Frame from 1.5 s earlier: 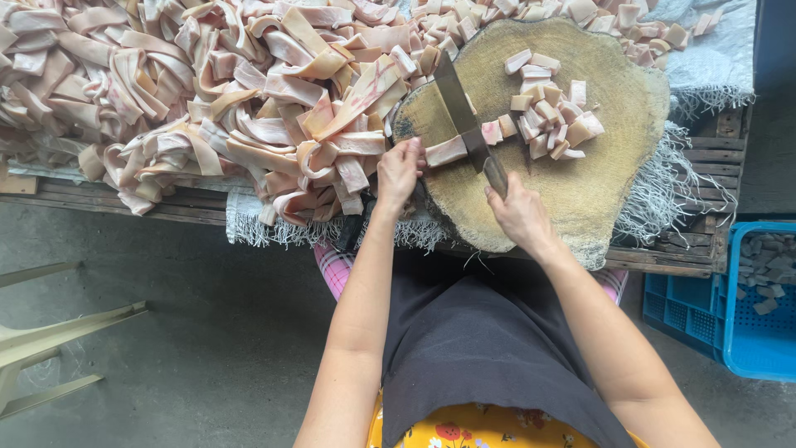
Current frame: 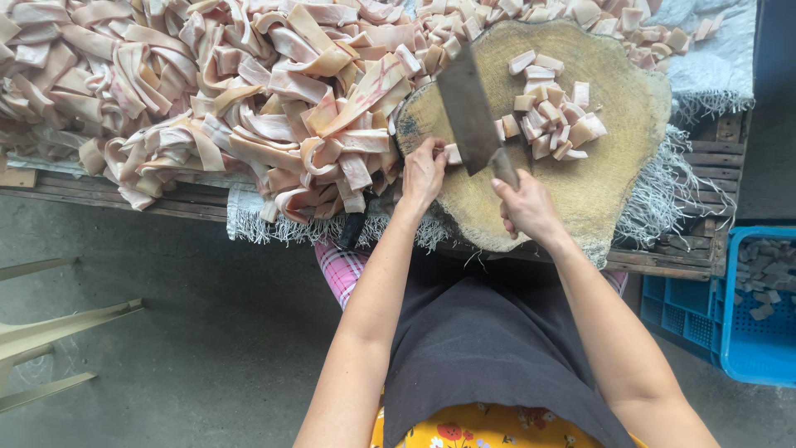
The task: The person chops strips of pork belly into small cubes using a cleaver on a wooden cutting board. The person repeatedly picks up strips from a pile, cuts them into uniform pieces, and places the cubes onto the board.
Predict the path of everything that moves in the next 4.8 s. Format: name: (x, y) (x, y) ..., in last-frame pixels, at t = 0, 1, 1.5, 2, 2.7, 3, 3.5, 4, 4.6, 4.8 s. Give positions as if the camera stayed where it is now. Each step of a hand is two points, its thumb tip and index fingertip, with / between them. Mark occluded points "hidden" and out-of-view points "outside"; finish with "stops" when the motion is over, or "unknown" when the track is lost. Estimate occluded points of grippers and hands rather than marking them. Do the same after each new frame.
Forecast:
metal cleaver: (473, 118) (526, 108) (528, 109) (528, 108) (524, 109) (520, 102) (485, 110) (475, 106) (475, 113) (492, 111)
pork belly strip: hidden (373, 100) (436, 130) (436, 130) (463, 127) (452, 138) (444, 144) (446, 143) (454, 150) (454, 150)
left hand: (445, 150)/(443, 142) (385, 116)/(362, 106) (371, 104)/(372, 88) (385, 148)/(387, 145) (439, 147)/(436, 143) (417, 148)/(413, 142) (412, 148)/(407, 139) (419, 148)/(417, 140) (436, 151)/(433, 143) (437, 151)/(434, 144)
right hand: (496, 181)/(501, 188) (537, 181)/(556, 172) (537, 184)/(554, 175) (535, 183)/(554, 175) (535, 181)/(553, 179) (532, 178)/(545, 174) (504, 177)/(520, 172) (490, 171)/(510, 161) (496, 185)/(513, 175) (513, 188)/(523, 187)

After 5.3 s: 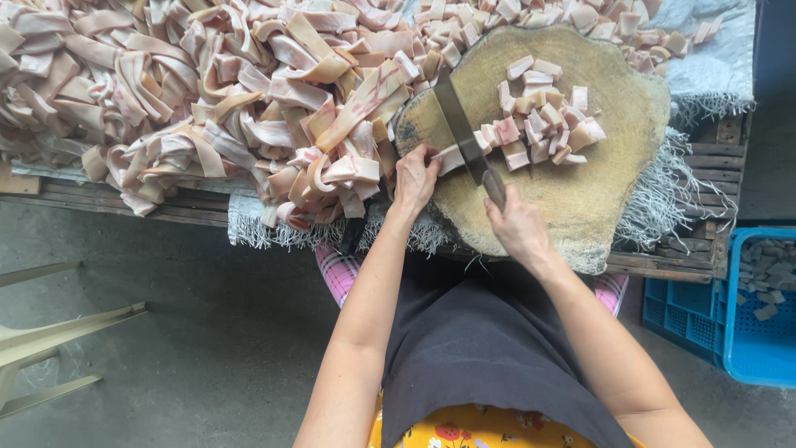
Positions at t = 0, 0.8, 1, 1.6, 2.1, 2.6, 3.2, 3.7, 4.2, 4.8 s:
metal cleaver: (461, 131) (464, 129) (488, 110) (519, 121) (522, 116) stops
pork belly strip: hidden hidden hidden (338, 142) (467, 133) (464, 141) (468, 138) (463, 143) stops
left hand: (437, 157)/(434, 151) (430, 161)/(427, 151) (360, 167)/(358, 154) (358, 119)/(347, 111) (420, 126)/(412, 123) (433, 156)/(427, 143) (449, 146)/(438, 138) (418, 138)/(419, 141) (418, 218)/(407, 188) (415, 191)/(418, 185)
right hand: (488, 201)/(504, 197) (491, 196)/(498, 200) (500, 195)/(510, 196) (536, 190)/(552, 184) (535, 188)/(551, 189) (535, 185)/(549, 185) stops

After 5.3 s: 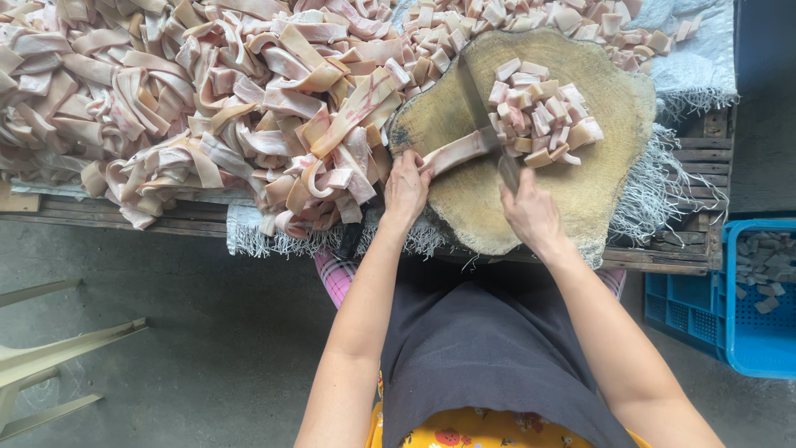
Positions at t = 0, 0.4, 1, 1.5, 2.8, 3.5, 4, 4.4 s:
metal cleaver: (480, 115) (518, 98) (478, 99) (469, 128) (468, 127) (516, 131) (524, 125) (527, 127)
pork belly strip: (456, 152) (441, 155) (436, 159) (435, 159) (440, 162) hidden hidden hidden
long red-streaked pork strip: (354, 112) (354, 112) (354, 112) (354, 112) (354, 112) (343, 119) (348, 86) (420, 114)
left hand: (430, 170)/(417, 161) (412, 160)/(406, 155) (417, 162)/(410, 158) (421, 160)/(417, 155) (434, 158)/(430, 147) (312, 176)/(309, 178) (405, 102)/(389, 85) (513, 187)/(499, 146)
right hand: (503, 182)/(522, 173) (531, 172)/(541, 172) (504, 177)/(520, 173) (498, 196)/(511, 193) (493, 199)/(505, 203) (540, 198)/(557, 193) stops

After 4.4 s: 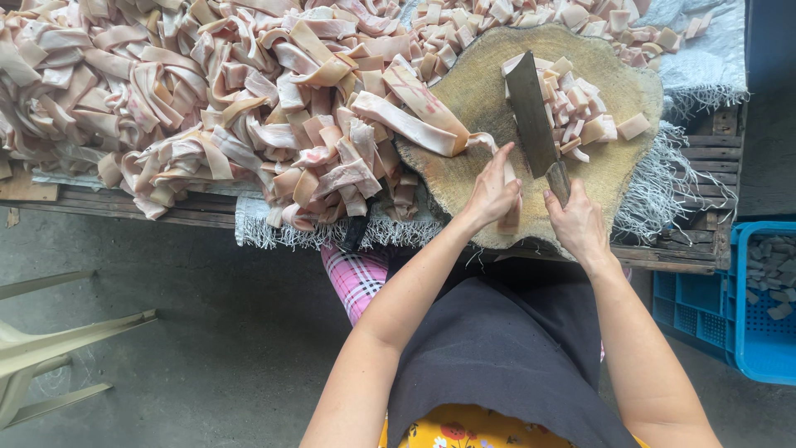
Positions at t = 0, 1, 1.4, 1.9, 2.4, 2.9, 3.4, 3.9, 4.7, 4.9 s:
metal cleaver: (532, 121) (423, 160) (463, 119) (508, 121) (457, 153) (468, 131) (537, 122) (518, 110) (516, 64) (484, 93)
long red-streaked pork strip: (427, 107) (416, 114) (420, 102) (442, 110) (436, 109) (436, 113) (449, 116) (387, 108) (446, 142) (442, 144)
tan pork strip: hidden (419, 229) (346, 168) (357, 123) stops
left hand: (518, 181)/(505, 140) (432, 220)/(430, 200) (354, 153)/(339, 133) (441, 151)/(437, 136) (420, 164)/(430, 156) (354, 146)/(361, 132) (428, 96)/(444, 79) (395, 106)/(406, 106) (402, 154)/(396, 146) (402, 154)/(396, 149)
right hand: (545, 190)/(563, 186) (462, 199)/(479, 188) (498, 193)/(511, 186) (524, 191)/(540, 191) (490, 218)/(506, 209) (499, 200)/(515, 195) (547, 197)/(560, 201) (533, 193)/(544, 193) (529, 160)/(545, 150) (503, 167)/(521, 161)

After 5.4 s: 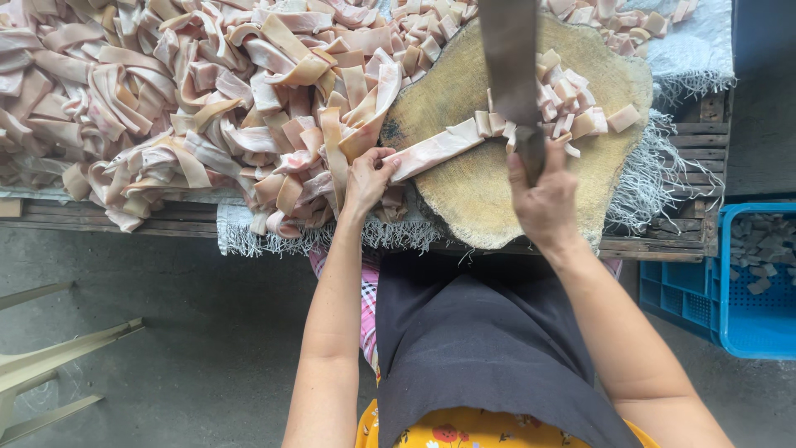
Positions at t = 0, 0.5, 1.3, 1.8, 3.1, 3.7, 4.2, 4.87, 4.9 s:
metal cleaver: (512, 65) (538, 70) (475, 85) (540, 65) (488, 76) (500, 80) (519, 76) (488, 98) (484, 101)
long red-streaked pork strip: (433, 149) (437, 150) (441, 151) (442, 151) (454, 152) (456, 153) (452, 154) hidden hidden
left hand: (396, 160)/(392, 154) (406, 161)/(402, 153) (416, 158)/(411, 149) (423, 156)/(419, 148) (441, 152)/(435, 146) (443, 149)/(438, 144) (437, 146)/(435, 139) (399, 138)/(394, 119) (391, 138)/(382, 116)
right hand: (514, 159)/(529, 151) (535, 165)/(550, 161) (493, 181)/(511, 172) (521, 168)/(539, 163) (498, 181)/(513, 173) (507, 179)/(523, 174) (522, 180)/(537, 170) (501, 198)/(510, 199) (502, 200)/(511, 200)

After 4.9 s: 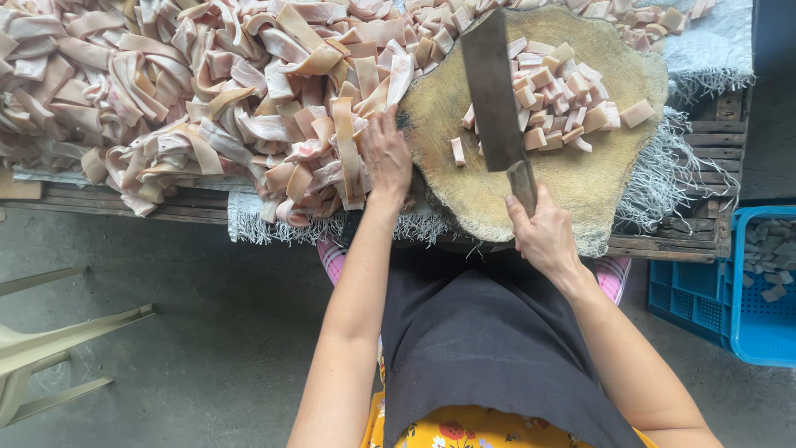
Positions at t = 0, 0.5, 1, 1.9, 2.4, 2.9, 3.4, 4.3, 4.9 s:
metal cleaver: (494, 100) (512, 118) (520, 116) (536, 74) (499, 90) (481, 117) (467, 124) (518, 76) (517, 95)
pale pork strip: (393, 85) (393, 76) (483, 159) (431, 158) (430, 167) (437, 165) (439, 168) (449, 162) (456, 160)
left hand: (400, 136)/(392, 113) (408, 78)/(413, 55) (454, 203)/(450, 184) (385, 171)/(382, 165) (391, 177)/(392, 175) (402, 175)/(400, 170) (409, 173)/(409, 168) (421, 168)/(421, 164) (440, 162)/(439, 160)
right hand: (509, 199)/(518, 199) (536, 191)/(554, 186) (542, 192)/(560, 186) (533, 168)/(551, 158) (517, 176)/(531, 166) (510, 186)/(525, 177) (495, 193)/(512, 187) (517, 174)/(531, 170) (529, 175)/(544, 175)

